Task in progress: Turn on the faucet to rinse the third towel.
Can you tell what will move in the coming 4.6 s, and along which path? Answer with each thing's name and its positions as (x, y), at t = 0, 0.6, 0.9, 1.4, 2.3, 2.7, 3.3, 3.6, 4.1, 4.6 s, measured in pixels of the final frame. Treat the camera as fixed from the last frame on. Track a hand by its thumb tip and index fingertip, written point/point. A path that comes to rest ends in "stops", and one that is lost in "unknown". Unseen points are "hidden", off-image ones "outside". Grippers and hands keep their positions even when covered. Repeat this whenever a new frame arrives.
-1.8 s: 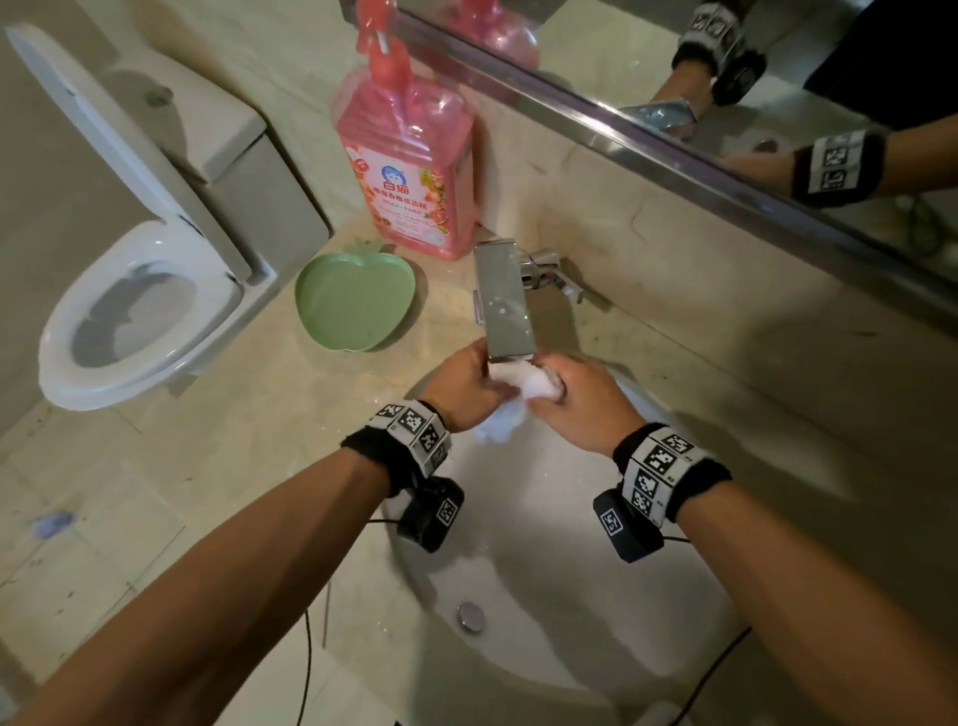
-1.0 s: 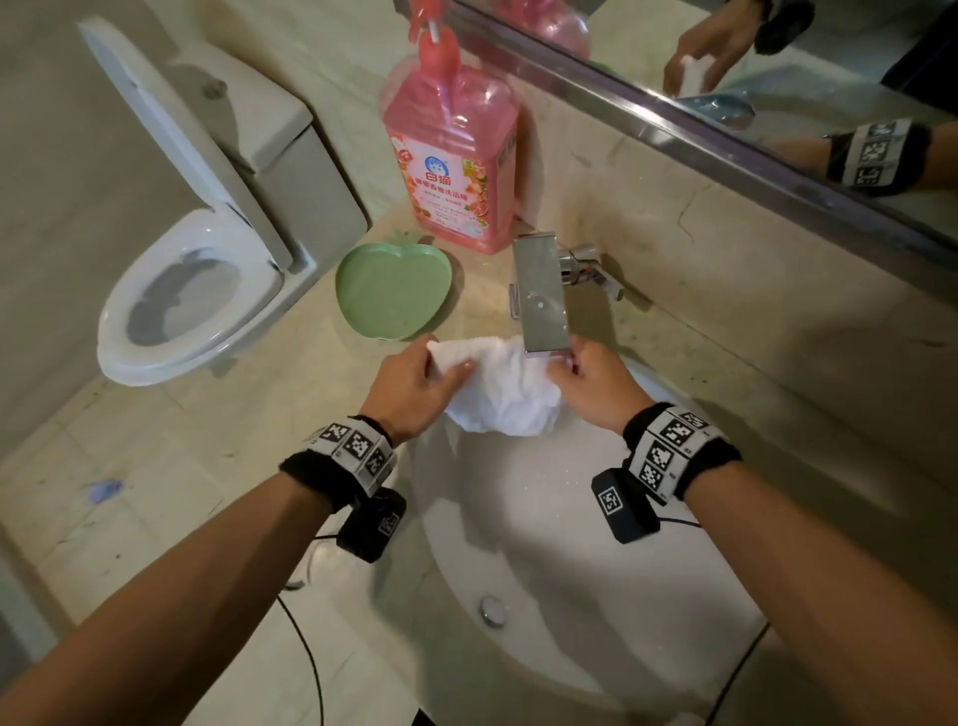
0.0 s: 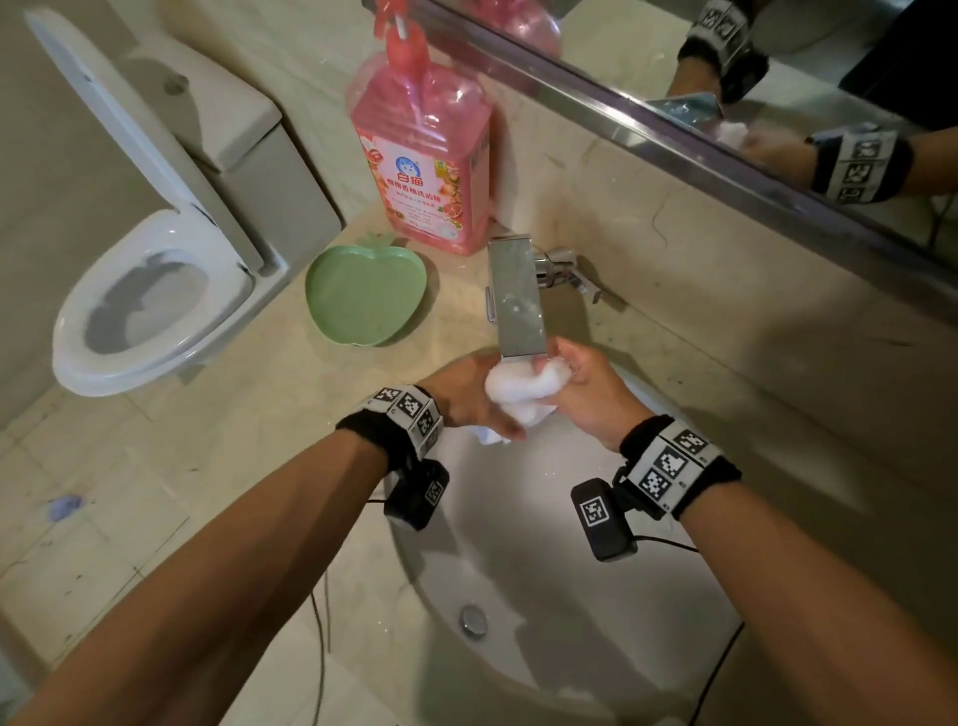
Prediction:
left hand: (523, 435)/(529, 379) (523, 359)/(514, 366) (536, 368)/(532, 372) (545, 394)/(562, 361) (497, 350)/(483, 353) (479, 353)/(475, 342) (505, 443)/(487, 396) (517, 409)/(524, 375) (489, 388)/(506, 359) (525, 385)/(531, 350)
right hand: (532, 390)/(521, 366) (503, 416)/(515, 394) (528, 389)/(540, 387) (525, 394)/(503, 355) (530, 408)/(547, 364) (555, 378)/(537, 338) (536, 410)/(539, 376) (561, 396)/(549, 361) (490, 417)/(493, 370) (538, 413)/(527, 375)

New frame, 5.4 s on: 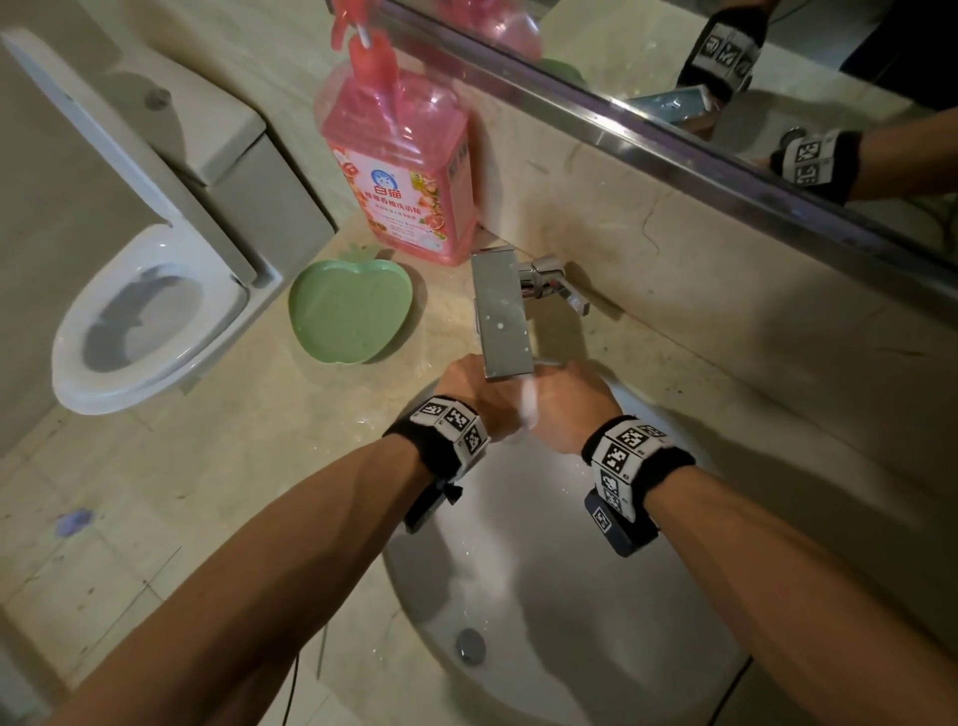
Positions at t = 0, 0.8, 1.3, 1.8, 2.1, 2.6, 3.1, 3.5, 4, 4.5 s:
white towel: (527, 403) (475, 410) (498, 420) (504, 409) (481, 425) (516, 424) (487, 413) (496, 418) (530, 395) (515, 403)
left hand: (523, 402)/(516, 379) (473, 406)/(449, 368) (496, 388)/(460, 378) (501, 417)/(485, 389) (474, 398)/(471, 355) (498, 407)/(476, 400) (467, 375)/(452, 386) (464, 413)/(460, 372) (506, 412)/(506, 367) (498, 401)/(493, 396)
right hand: (527, 417)/(540, 405) (474, 401)/(479, 405) (513, 395)/(501, 384) (525, 389)/(522, 382) (508, 380)/(506, 379) (519, 381)/(524, 380) (510, 380)/(521, 388) (519, 408)/(494, 370) (560, 407)/(546, 389) (490, 446)/(502, 423)

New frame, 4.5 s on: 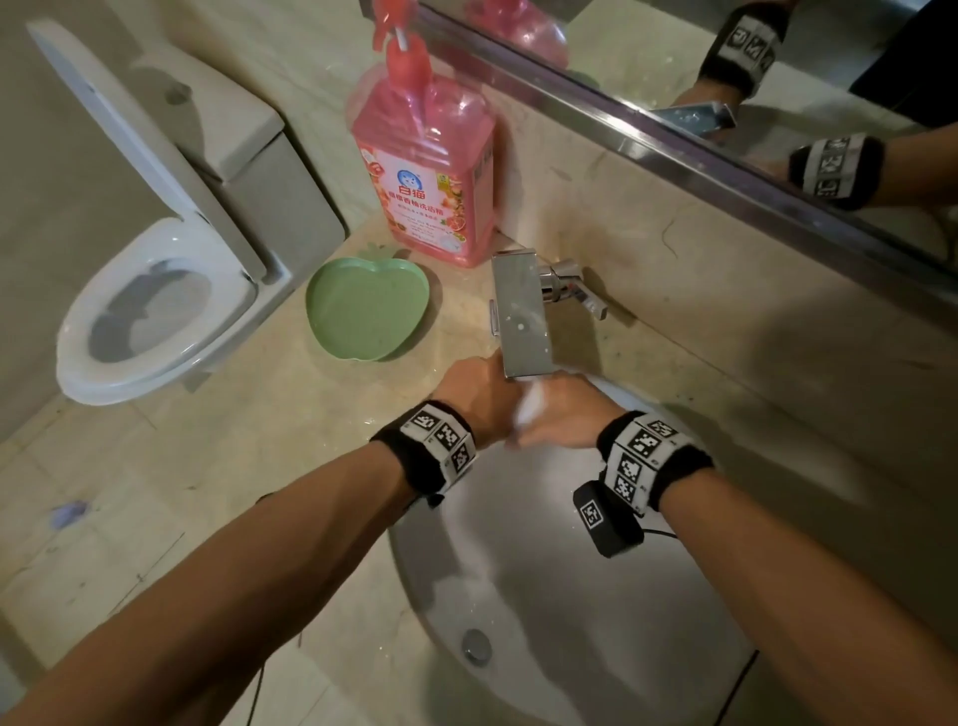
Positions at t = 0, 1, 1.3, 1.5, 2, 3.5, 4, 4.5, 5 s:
white towel: (528, 404) (495, 426) (506, 414) (507, 420) (512, 410) (528, 401) (523, 413) (530, 397) (517, 416)
left hand: (511, 402)/(507, 397) (498, 424)/(516, 392) (510, 415)/(501, 395) (504, 387)/(489, 389) (498, 378)/(479, 382) (524, 381)/(519, 377) (536, 423)/(537, 395) (511, 409)/(502, 387) (508, 392)/(501, 390)
right hand: (503, 447)/(514, 424) (517, 427)/(500, 393) (516, 420)/(500, 396) (527, 419)/(538, 408) (523, 401)/(524, 372) (521, 414)/(531, 417) (531, 426)/(498, 415) (522, 422)/(539, 371) (525, 404)/(533, 370)

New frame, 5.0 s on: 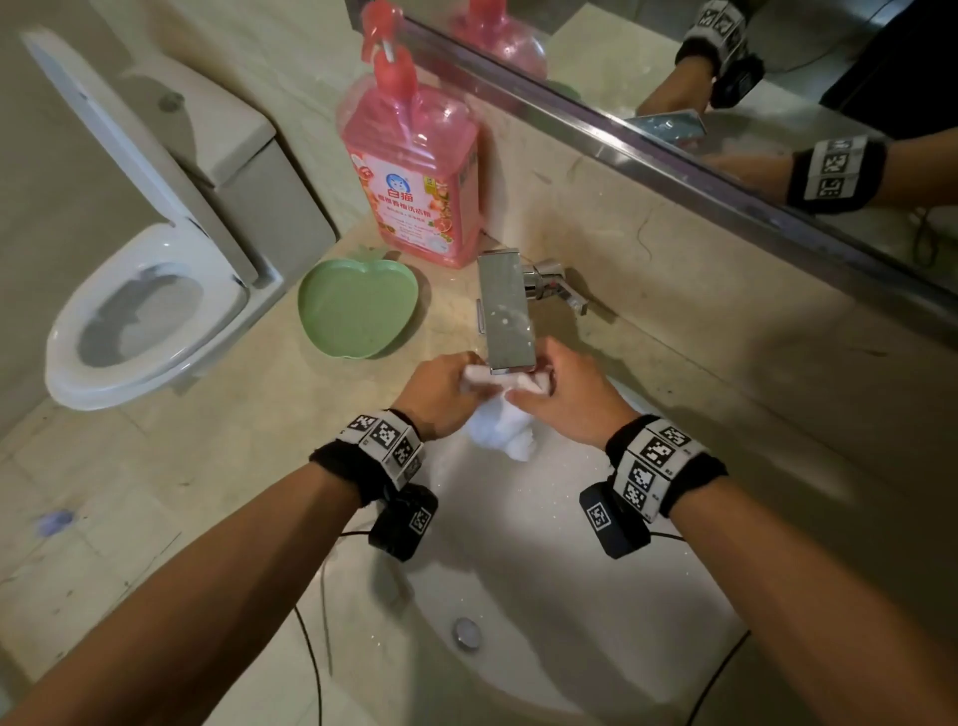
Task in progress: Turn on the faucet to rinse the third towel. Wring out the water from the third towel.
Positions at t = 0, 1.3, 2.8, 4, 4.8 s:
white towel: (503, 409) (506, 405) (539, 373) (499, 487) (507, 466)
left hand: (495, 386)/(488, 384) (464, 418)/(468, 420) (525, 406)/(524, 362) (473, 442)/(500, 414) (479, 503)/(482, 474)
right hand: (511, 396)/(519, 364) (566, 387)/(527, 387) (531, 400)/(557, 346) (465, 541)/(478, 494) (519, 488)/(510, 439)

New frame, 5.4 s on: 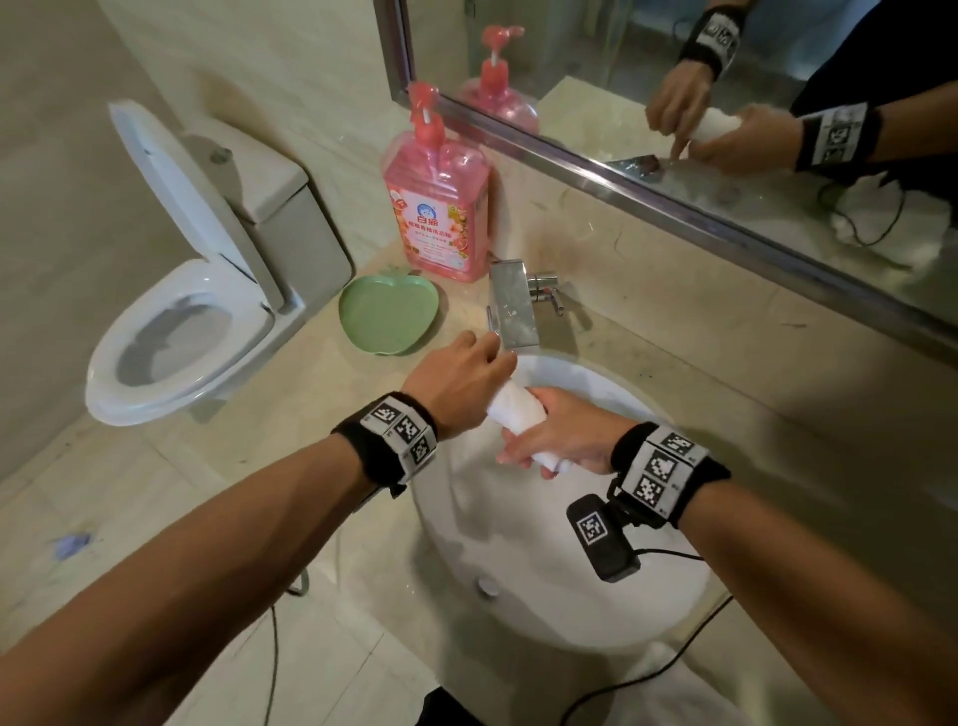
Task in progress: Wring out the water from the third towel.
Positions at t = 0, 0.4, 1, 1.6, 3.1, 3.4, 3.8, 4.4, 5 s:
white towel: (519, 413) (508, 427) (530, 430) (523, 438) (528, 390) (511, 404) (490, 422) (469, 454) (533, 484)
left hand: (481, 386)/(493, 369) (481, 420)/(500, 404) (504, 459)/(506, 425) (481, 421)/(502, 402) (519, 401)/(524, 368) (509, 371)/(502, 320) (508, 415)/(512, 376) (478, 436)/(480, 429) (499, 488)/(502, 467)
right hand: (496, 457)/(498, 427) (502, 448)/(509, 419) (525, 446)/(526, 414) (494, 486)/(511, 465) (513, 420)/(554, 407) (501, 416)/(507, 380) (486, 429)/(494, 392) (474, 448)/(483, 414) (546, 462)/(553, 441)

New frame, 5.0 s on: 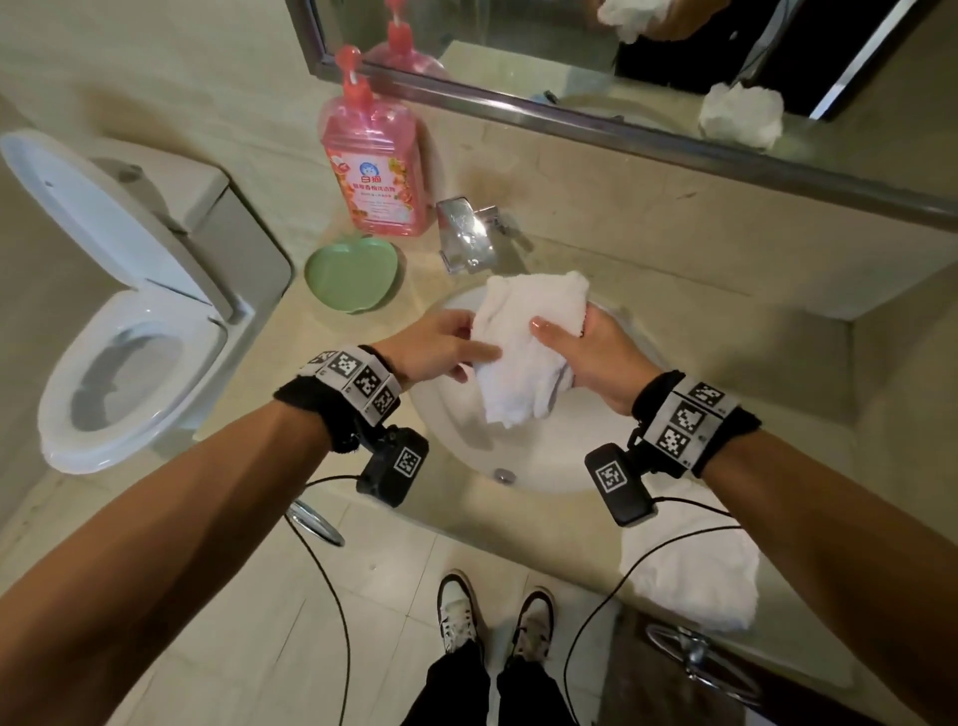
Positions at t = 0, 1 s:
white towel: (525, 344) (689, 545)
left hand: (501, 353)/(498, 341) (649, 519)/(641, 513)
right hand: (532, 321)/(532, 310) (718, 553)/(744, 534)

